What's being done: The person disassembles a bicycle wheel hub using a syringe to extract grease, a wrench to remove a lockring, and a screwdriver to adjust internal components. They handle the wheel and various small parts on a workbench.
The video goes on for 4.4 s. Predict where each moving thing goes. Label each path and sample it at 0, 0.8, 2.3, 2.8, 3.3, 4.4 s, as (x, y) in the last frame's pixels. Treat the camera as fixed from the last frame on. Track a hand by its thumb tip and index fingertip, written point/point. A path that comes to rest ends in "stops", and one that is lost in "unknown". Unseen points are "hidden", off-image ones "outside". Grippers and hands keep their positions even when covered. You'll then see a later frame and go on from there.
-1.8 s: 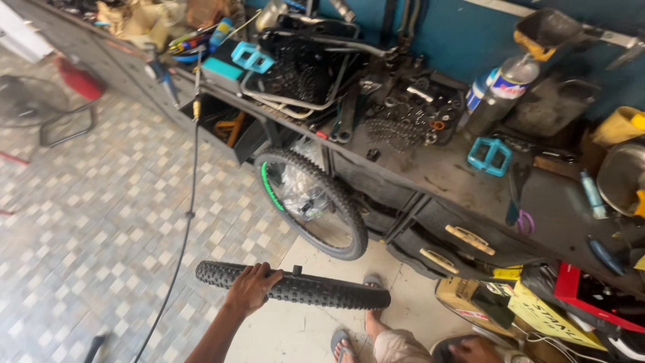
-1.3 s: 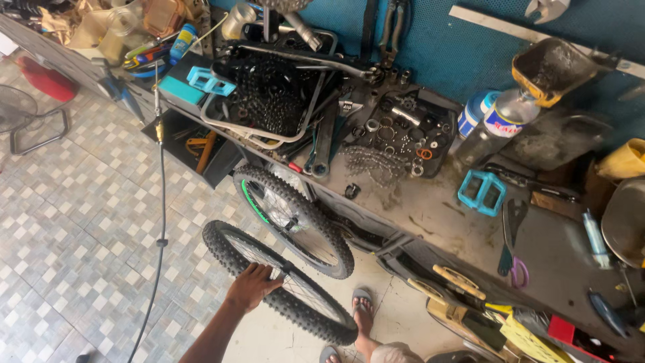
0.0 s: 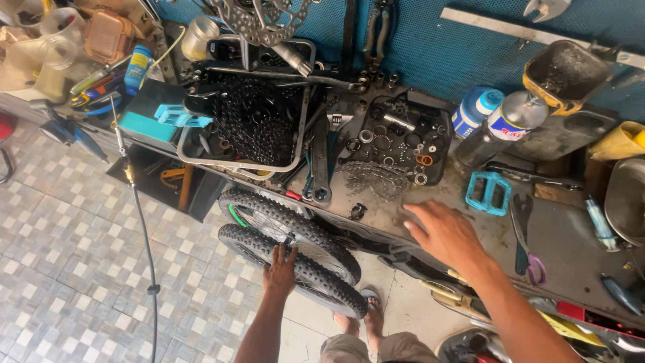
Schwalbe bicycle wheel with black freehub: (290, 266) (283, 258) (286, 267) (286, 267) (282, 269) (272, 315)
light blue grease syringe: (601, 223) (601, 223) (601, 223) (587, 231) hidden (529, 295)
left hand: (285, 275)/(295, 245) (275, 251)/(284, 228) (541, 331)/(519, 305) (414, 332)/(398, 307) (331, 293)/(315, 278) (261, 351)/(253, 351)
right hand: (409, 229)/(409, 211) (413, 289)/(415, 272) (598, 262)/(606, 234) (577, 251)/(596, 248) (554, 274)/(565, 274) (502, 289)/(500, 276)

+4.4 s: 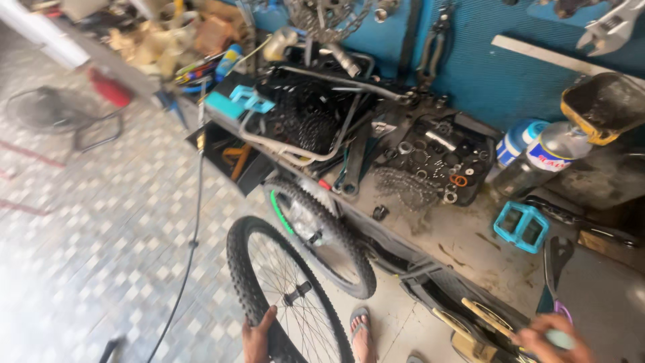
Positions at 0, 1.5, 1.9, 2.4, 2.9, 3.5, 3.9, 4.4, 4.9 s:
Schwalbe bicycle wheel with black freehub: (292, 297) (217, 321) (218, 318) (222, 306) (231, 308) (213, 311) (214, 319) (238, 315) (255, 310)
light blue grease syringe: (559, 339) outside outside outside outside outside outside outside outside
left hand: (272, 308)/(266, 309) outside outside outside outside outside outside outside outside
right hand: (526, 322)/(527, 309) outside outside outside outside outside outside outside outside

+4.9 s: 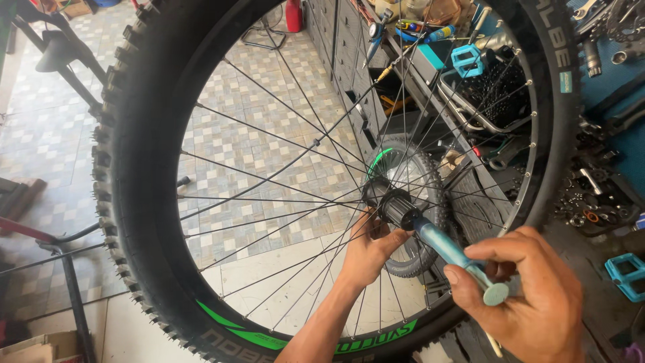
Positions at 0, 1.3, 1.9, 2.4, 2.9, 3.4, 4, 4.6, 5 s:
Schwalbe bicycle wheel with black freehub: (386, 200) (391, 206) (392, 207) (394, 208) (395, 206) (386, 200) (374, 197) (365, 195) (362, 194)
light blue grease syringe: (453, 254) (476, 251) (478, 245) (476, 246) (475, 242) (448, 235) (436, 229) (419, 218) (416, 211)
left hand: (406, 235)/(391, 223) (412, 243)/(397, 233) (413, 242)/(402, 225) (415, 243)/(403, 228) (417, 239)/(404, 229) (409, 229)/(394, 217) (397, 225)/(385, 217) (388, 224)/(377, 217) (387, 221)/(375, 214)
right hand: (448, 267)/(474, 247) (534, 251)/(496, 235) (530, 238)/(499, 224) (521, 241)/(495, 223) (519, 239)/(498, 218) (446, 261)/(458, 228) (426, 257)/(460, 228) (423, 236)/(433, 212) (410, 232)/(430, 210)

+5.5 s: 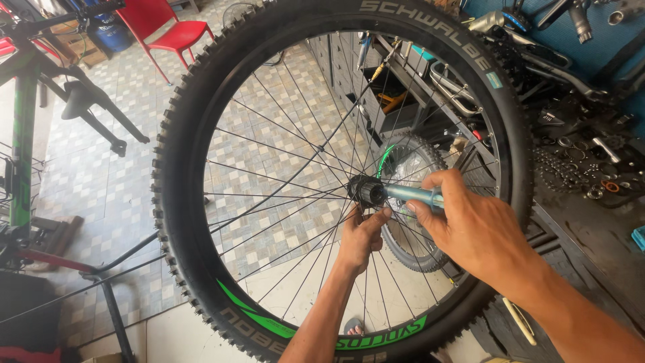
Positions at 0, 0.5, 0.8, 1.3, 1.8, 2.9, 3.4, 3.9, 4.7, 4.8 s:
Schwalbe bicycle wheel with black freehub: (365, 190) (365, 189) (366, 190) (364, 189) (367, 187) (368, 189) (371, 188) (371, 189) (340, 211) (337, 210)
light blue grease syringe: (415, 195) (405, 190) (396, 188) (393, 186) (393, 187) (396, 194) (397, 193) (396, 191) outside outside
left hand: (389, 212)/(379, 204) (388, 212)/(379, 205) (390, 212)/(382, 203) (390, 210)/(381, 202) (393, 210)/(384, 203) (393, 211)/(383, 204) (396, 211)/(386, 205) (396, 211)/(387, 204) (358, 232)/(357, 224) (356, 231)/(356, 224)
right hand: (417, 209)/(436, 185) (409, 186)/(428, 181) (403, 182)/(421, 181) (398, 185)/(418, 185) (401, 185)/(420, 184) (404, 188)/(424, 189) (407, 182)/(425, 181) (404, 181)/(424, 182) outside outside

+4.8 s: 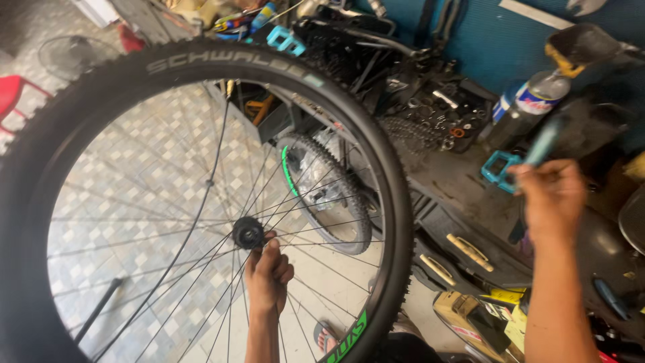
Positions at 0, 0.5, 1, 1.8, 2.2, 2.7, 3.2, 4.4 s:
Schwalbe bicycle wheel with black freehub: (248, 233) (259, 227) (271, 203) (269, 201) (272, 197) (273, 195) (274, 192) (283, 193)
light blue grease syringe: (539, 149) (435, 197) (456, 146) stops
left hand: (274, 244)/(273, 235) (289, 232)/(285, 224) (300, 211)/(296, 215) (299, 210)/(293, 207) (302, 208)/(296, 205) (306, 201)/(297, 198) (305, 202)/(298, 197) (313, 203)/(307, 202)
right hand: (523, 168)/(543, 168) (442, 205)/(446, 193) (342, 265)/(319, 202) (301, 258)/(283, 199) (319, 215)/(290, 198) (319, 182)/(283, 184) (316, 219)/(291, 188) (320, 219)/(306, 198)

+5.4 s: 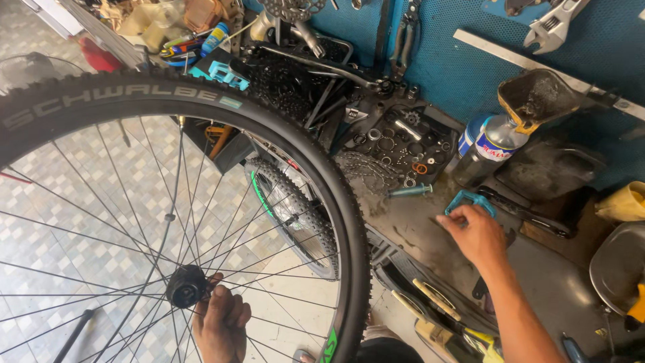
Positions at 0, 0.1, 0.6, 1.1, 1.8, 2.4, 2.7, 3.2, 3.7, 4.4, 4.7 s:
Schwalbe bicycle wheel with black freehub: (186, 285) (190, 284) (195, 286) (195, 287) (220, 263) (204, 283) (196, 290) (196, 289) (196, 290) (209, 275) (225, 258)
left hand: (217, 290)/(220, 276) (221, 288)/(223, 274) (228, 288)/(228, 275) (231, 286)/(229, 274) (252, 270)/(251, 257) (237, 284)/(238, 275) (232, 289)/(231, 280) (230, 290)/(232, 280) (231, 291)/(230, 279) (243, 280)/(237, 270) (257, 265)/(251, 261)
right hand: (440, 219)/(454, 217) (441, 205)/(457, 209) (404, 169)/(406, 165) (415, 154)/(434, 138) (420, 153)/(439, 143) (428, 146)/(446, 127) (429, 150)/(450, 121) (428, 150)/(449, 122) (431, 152)/(449, 122) (400, 128)/(401, 119) (348, 185)/(346, 173)

